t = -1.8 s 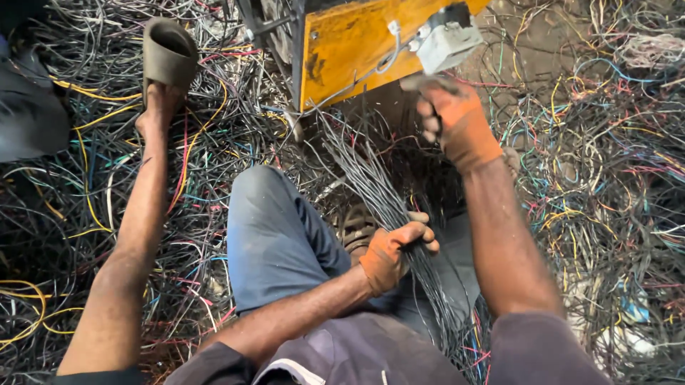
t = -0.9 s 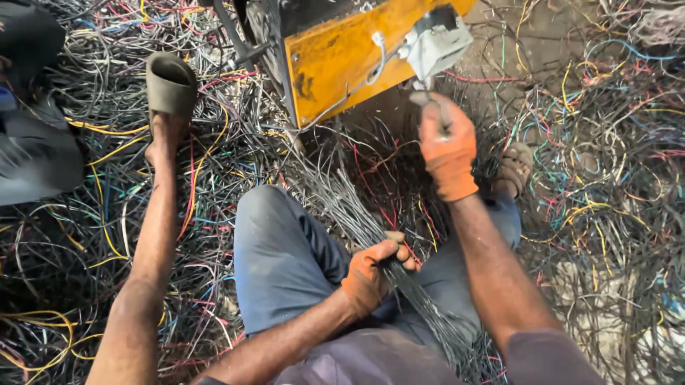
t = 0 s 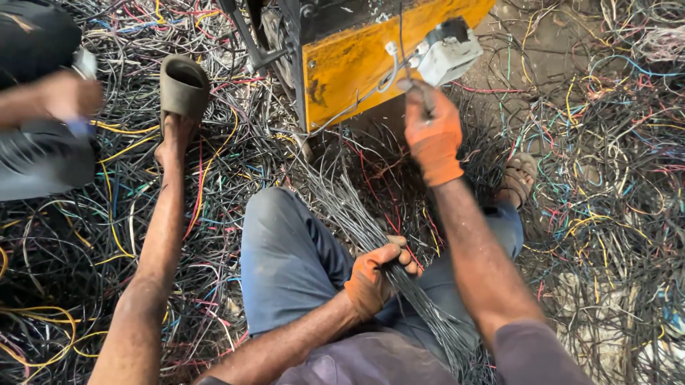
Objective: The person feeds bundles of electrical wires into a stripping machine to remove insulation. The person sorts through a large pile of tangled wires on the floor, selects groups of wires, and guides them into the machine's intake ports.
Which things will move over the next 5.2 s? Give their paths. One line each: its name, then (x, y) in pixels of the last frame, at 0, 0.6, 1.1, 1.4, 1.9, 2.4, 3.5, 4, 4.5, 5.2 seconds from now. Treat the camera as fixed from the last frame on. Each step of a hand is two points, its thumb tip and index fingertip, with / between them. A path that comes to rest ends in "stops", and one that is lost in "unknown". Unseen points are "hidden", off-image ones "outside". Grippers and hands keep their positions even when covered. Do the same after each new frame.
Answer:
bundle of grey wires: (387, 260) (389, 263) (398, 273) (397, 279) (406, 267) (405, 267) (383, 267) (376, 264) (438, 284) (412, 283)
single grey wire: (426, 105) (428, 121) hidden hidden hidden hidden hidden hidden hidden hidden
twisted grey wire: hidden hidden hidden (405, 194) (475, 186) (602, 203) outside hidden hidden hidden
left hand: (394, 247)/(401, 240) (394, 251)/(403, 243) (402, 268)/(413, 260) (408, 263)/(419, 259) (415, 248)/(422, 236) (408, 241)/(415, 238) (387, 221)/(374, 233) (383, 217)/(377, 229) (448, 259)/(465, 264) (418, 265)/(430, 264)
right hand: (411, 92)/(406, 82) (420, 91)/(417, 79) (381, 148)/(390, 144) (432, 147)/(425, 145) (541, 143)/(528, 145) (667, 191)/(650, 188) outside outside outside (491, 109)/(475, 115)

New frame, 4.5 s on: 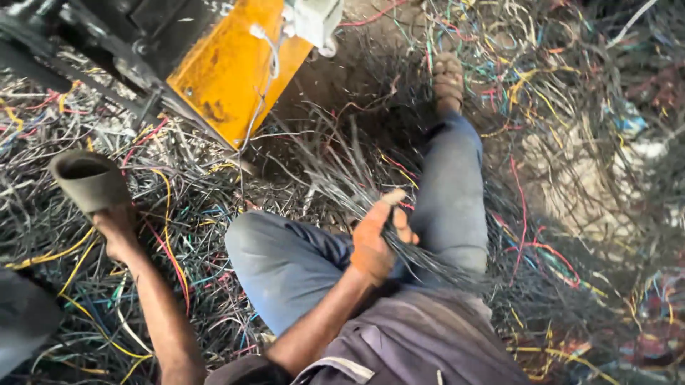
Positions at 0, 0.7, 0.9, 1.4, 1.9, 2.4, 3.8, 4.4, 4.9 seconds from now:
bundle of grey wires: (387, 230) (367, 243) (358, 233) (356, 231) (358, 232) (347, 231) (341, 238) stops
single grey wire: hidden (343, 128) (315, 137) (301, 129) (306, 102) (289, 112) hidden hidden hidden
single grey wire: hidden hidden hidden hidden hidden hidden (265, 118) (265, 103) (289, 88)
left hand: (383, 203)/(402, 196) (361, 225)/(373, 216) (355, 213)/(368, 207) (346, 208)/(362, 201) (349, 211)/(362, 205) (334, 206)/(351, 198) (334, 213)/(345, 199) stops
right hand: (664, 178)/(659, 145) (318, 42)/(310, 57) (268, 78)/(263, 75) (241, 63)/(240, 55) (225, 6)/(231, 6) (214, 35)/(213, 33) outside/(216, 14) (207, 47)/(193, 51) (206, 1)/(212, 4)

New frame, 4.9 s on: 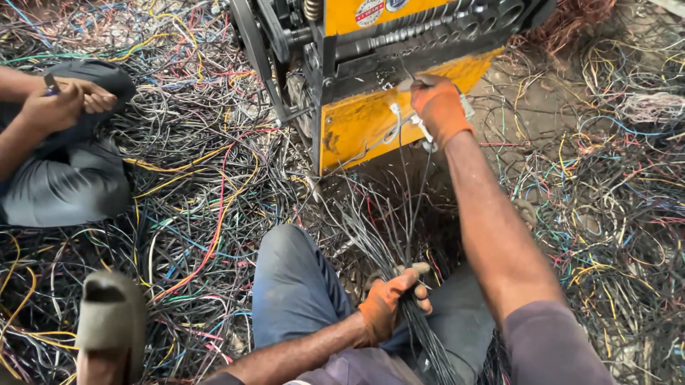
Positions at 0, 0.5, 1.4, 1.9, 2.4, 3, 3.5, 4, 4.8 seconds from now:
single grey wire: (426, 166) (406, 150) (424, 127) hidden hidden hidden hidden hidden hidden
single grey wire: hidden hidden hidden (411, 213) (415, 172) (420, 148) (413, 168) (419, 142) hidden
right hand: (416, 86)/(416, 89) (407, 88)/(401, 83) (422, 122)/(408, 121) (404, 155)/(398, 157) (417, 105)/(415, 106) (421, 77)/(425, 77) (410, 89)/(409, 91) (411, 125)/(411, 122) (410, 172)/(409, 177)

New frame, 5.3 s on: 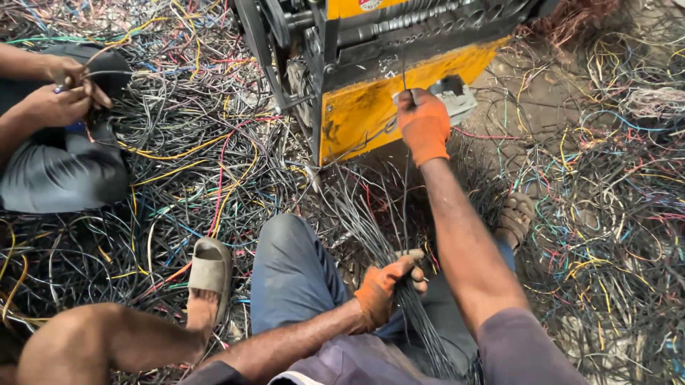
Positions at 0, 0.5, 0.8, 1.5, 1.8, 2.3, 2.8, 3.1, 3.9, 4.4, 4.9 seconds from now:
single grey wire: (407, 160) (414, 161) (406, 151) (417, 142) hidden hidden hidden hidden hidden hidden hidden
single grey wire: hidden hidden hidden hidden hidden (409, 161) (405, 153) (412, 152) (426, 179) hidden hidden
single grey wire: hidden hidden hidden hidden hidden hidden hidden hidden hidden (416, 223) (425, 172)
right hand: (405, 98)/(403, 99) (410, 73)/(415, 71) (405, 67)/(409, 68) (410, 168)/(405, 165) (387, 213)/(387, 209) (414, 85)/(406, 87) (418, 80)/(412, 79) (410, 73)/(412, 74) (414, 107)/(411, 107) (422, 175)/(408, 173) (415, 176)/(407, 170)

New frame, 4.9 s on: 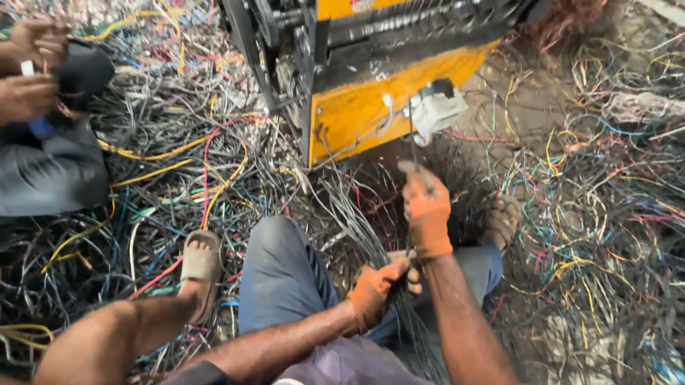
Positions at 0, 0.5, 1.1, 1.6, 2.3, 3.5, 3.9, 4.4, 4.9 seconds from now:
single grey wire: (417, 176) (408, 171) (404, 170) (413, 144) hidden hidden hidden hidden hidden
single grey wire: hidden hidden hidden hidden hidden (402, 182) (402, 180) (400, 168) (400, 178)
left hand: (407, 268)/(418, 264) (401, 264)/(413, 260) (398, 259)/(412, 255) (407, 268)/(420, 264) (406, 272)/(420, 267) (383, 250)/(396, 250) stops
right hand: (408, 180)/(400, 174) (400, 131)/(404, 124) (397, 92)/(395, 93) (410, 169)/(403, 168) (372, 209)/(367, 205) (413, 113)/(408, 113) (414, 115)/(412, 113) (400, 73)/(396, 74) (399, 104)/(394, 107)

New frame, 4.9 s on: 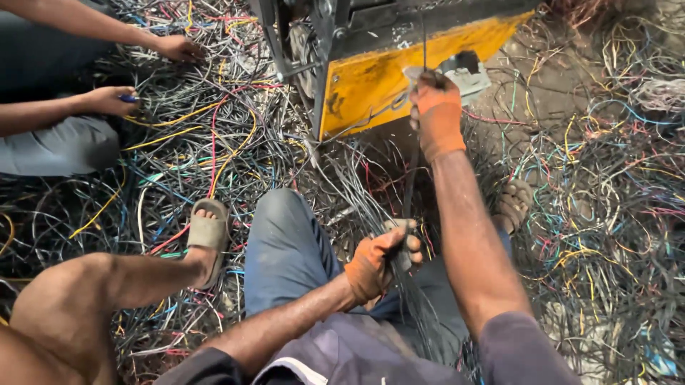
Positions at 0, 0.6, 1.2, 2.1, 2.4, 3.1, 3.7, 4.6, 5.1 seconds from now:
single grey wire: (415, 155) (417, 126) hidden hidden hidden hidden hidden hidden hidden
single grey wire: hidden hidden (423, 194) (410, 157) (414, 154) (418, 162) hidden hidden hidden
single grey wire: hidden hidden hidden hidden hidden hidden hidden (417, 173) (418, 149)
left hand: (396, 230)/(409, 227) (401, 239)/(417, 228) (398, 234)/(408, 236) (395, 237)/(408, 229) (399, 236)/(411, 228) (400, 234)/(416, 226) (408, 241)/(422, 233) (397, 229)/(404, 224) (404, 230)/(411, 220)
right hand: (422, 75)/(416, 77) (408, 141)/(400, 142) (431, 143)/(422, 136) (423, 58)/(424, 55) (420, 26)/(421, 32) (418, 79)/(412, 77) (377, 137)/(375, 146) (420, 100)/(421, 98) (426, 47)/(426, 51)

